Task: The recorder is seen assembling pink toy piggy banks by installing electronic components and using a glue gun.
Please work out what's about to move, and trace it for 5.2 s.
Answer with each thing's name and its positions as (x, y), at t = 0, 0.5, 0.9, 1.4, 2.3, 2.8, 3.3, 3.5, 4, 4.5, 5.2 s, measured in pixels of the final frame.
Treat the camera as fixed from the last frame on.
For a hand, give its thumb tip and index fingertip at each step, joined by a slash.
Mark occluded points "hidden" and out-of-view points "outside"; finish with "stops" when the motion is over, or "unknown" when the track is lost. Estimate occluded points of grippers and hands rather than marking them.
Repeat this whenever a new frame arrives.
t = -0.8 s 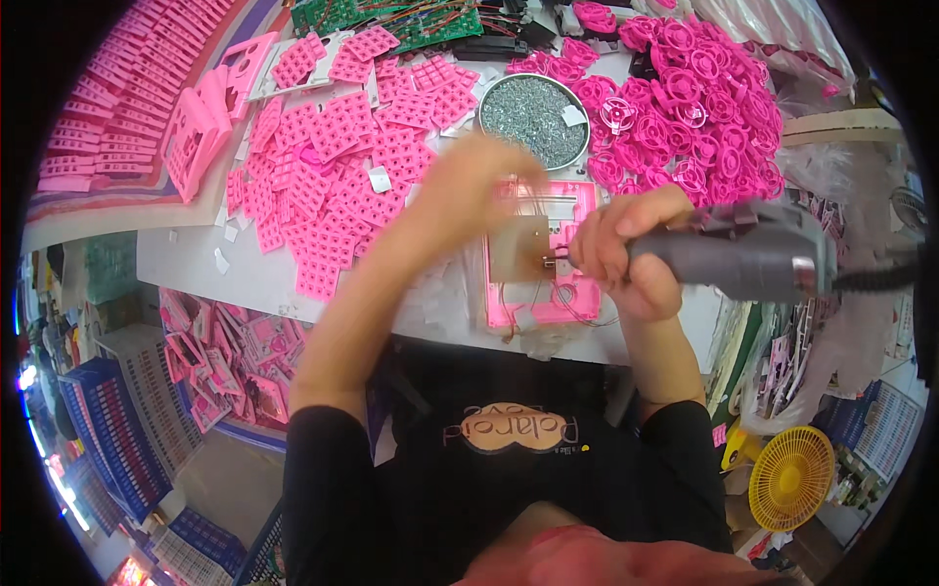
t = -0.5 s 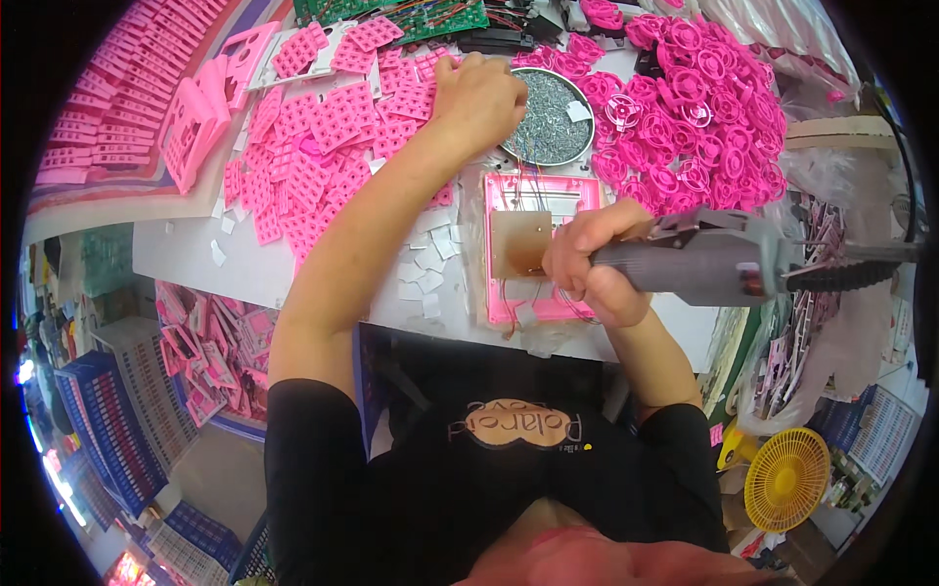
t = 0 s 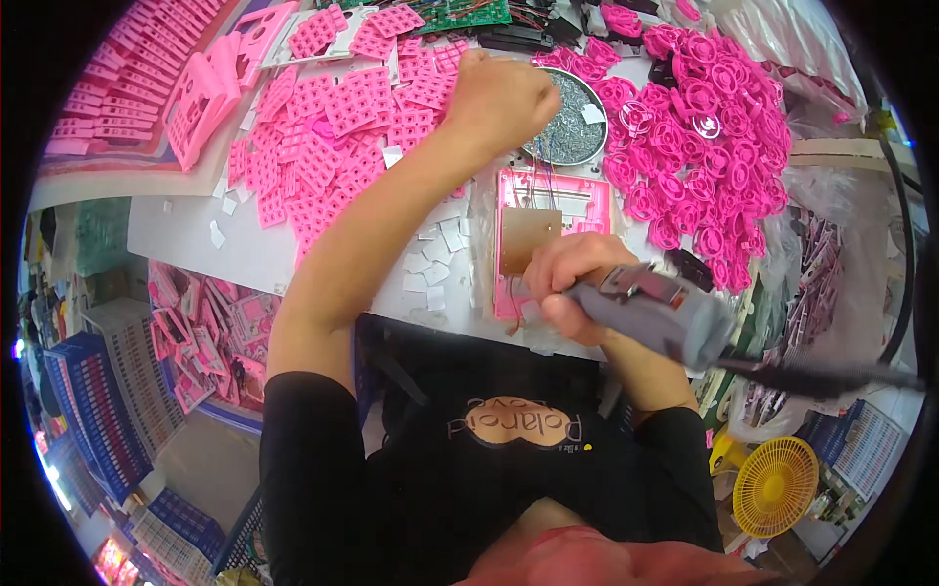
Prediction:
grey electric screwdriver: (646, 309) (696, 297) (664, 209) (615, 198) (815, 95) stops
thin red wire with small electronic component: (516, 318) (516, 318) (503, 299) (487, 275) (530, 279) (534, 275) (532, 277) (534, 276) (539, 288) (524, 279) (512, 286)
left hand: (549, 102)/(531, 105) (520, 285)/(519, 276) (511, 332)/(513, 306) (471, 320)/(462, 292) (509, 293)/(507, 290) (517, 288)/(511, 281) (513, 286)/(515, 273) (510, 288)/(515, 273) (519, 289)/(519, 284) (510, 281)/(518, 267) (492, 302)/(491, 272)
right hand: (536, 304)/(557, 282) (613, 318)/(594, 264) (545, 211)/(552, 191) (495, 216)/(507, 195) (541, 285)/(539, 258) (537, 288)/(533, 259) (538, 287)/(535, 258) (538, 287)/(536, 261) (541, 296)/(545, 285) (531, 296)/(530, 283) (535, 316)/(522, 288)

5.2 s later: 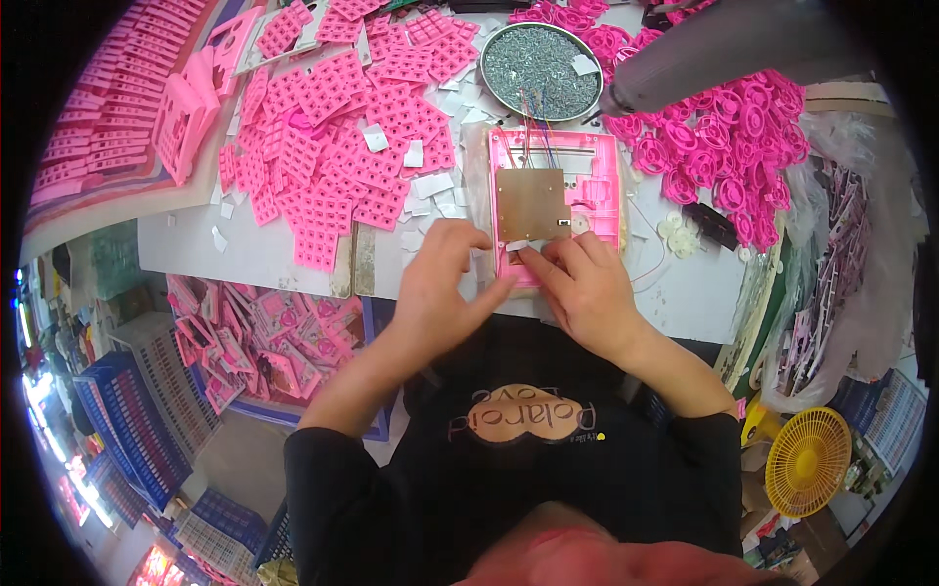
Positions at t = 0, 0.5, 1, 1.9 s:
thin red wire with small electronic component: (515, 255) (513, 253) (476, 207) (580, 273)
left hand: (497, 273)/(492, 241) (468, 258)/(441, 209) (460, 223)/(478, 197) (549, 279)/(570, 259)
right hand: (546, 284)/(529, 255) (547, 288)/(528, 249) (542, 278)/(520, 244) (596, 287)/(595, 272)

